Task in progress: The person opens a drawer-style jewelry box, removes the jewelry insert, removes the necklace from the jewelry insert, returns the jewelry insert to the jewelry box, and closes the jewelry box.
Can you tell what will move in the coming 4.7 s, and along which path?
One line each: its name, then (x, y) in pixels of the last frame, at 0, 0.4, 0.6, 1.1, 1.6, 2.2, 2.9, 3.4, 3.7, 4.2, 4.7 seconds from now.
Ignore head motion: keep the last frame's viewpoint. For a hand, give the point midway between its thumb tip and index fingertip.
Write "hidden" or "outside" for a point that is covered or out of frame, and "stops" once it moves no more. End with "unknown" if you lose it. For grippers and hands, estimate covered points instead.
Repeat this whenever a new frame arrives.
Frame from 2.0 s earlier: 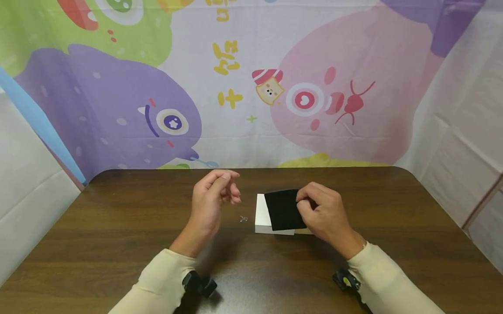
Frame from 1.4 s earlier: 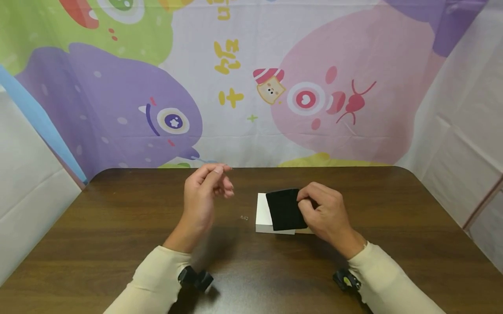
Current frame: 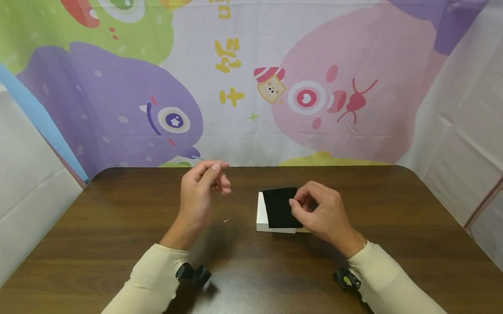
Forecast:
left hand: (222, 165) (219, 164) (223, 168) (222, 177) (217, 181) (217, 183) (221, 189) (222, 189) (223, 191) (226, 194) (229, 194)

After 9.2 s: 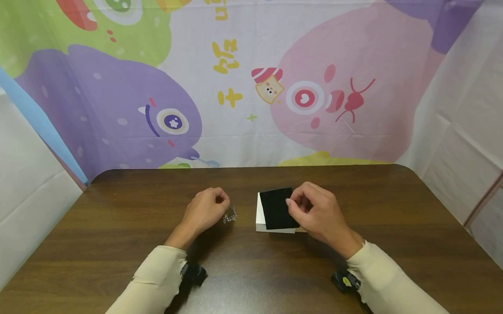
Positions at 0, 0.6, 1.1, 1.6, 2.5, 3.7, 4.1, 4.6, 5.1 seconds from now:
black jewelry insert: (278, 208) (279, 209) (278, 209) (278, 208) (287, 203) (303, 192) (306, 192) (312, 192) (313, 193)
left hand: (227, 200) (230, 204) (231, 202) (236, 203) (239, 205) stops
right hand: (288, 202) (287, 202) (287, 202) (288, 201) (295, 196) (311, 181) (317, 179) (322, 178) (324, 179)

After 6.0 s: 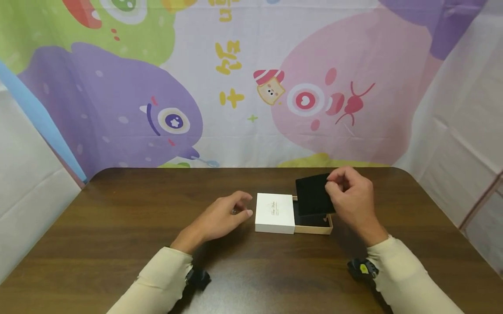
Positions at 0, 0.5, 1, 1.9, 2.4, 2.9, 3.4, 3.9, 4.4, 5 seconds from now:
black jewelry insert: (315, 194) (315, 195) (316, 194) (316, 196) (316, 197) (316, 198) (315, 199) (314, 201) (315, 202) (312, 204)
left hand: (250, 204) (254, 207) (256, 211) stops

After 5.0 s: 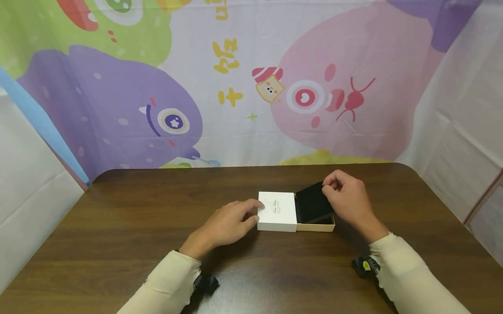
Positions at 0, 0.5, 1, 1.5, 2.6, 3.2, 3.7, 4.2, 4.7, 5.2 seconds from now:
right hand: (320, 184) (318, 186) (317, 187) (317, 190) stops

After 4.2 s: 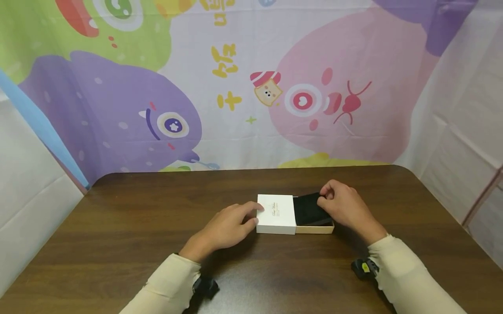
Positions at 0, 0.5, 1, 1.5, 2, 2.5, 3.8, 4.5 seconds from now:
right hand: (316, 195) (316, 196) (316, 196) (311, 197) (306, 200) (305, 202) (321, 192) (321, 197)

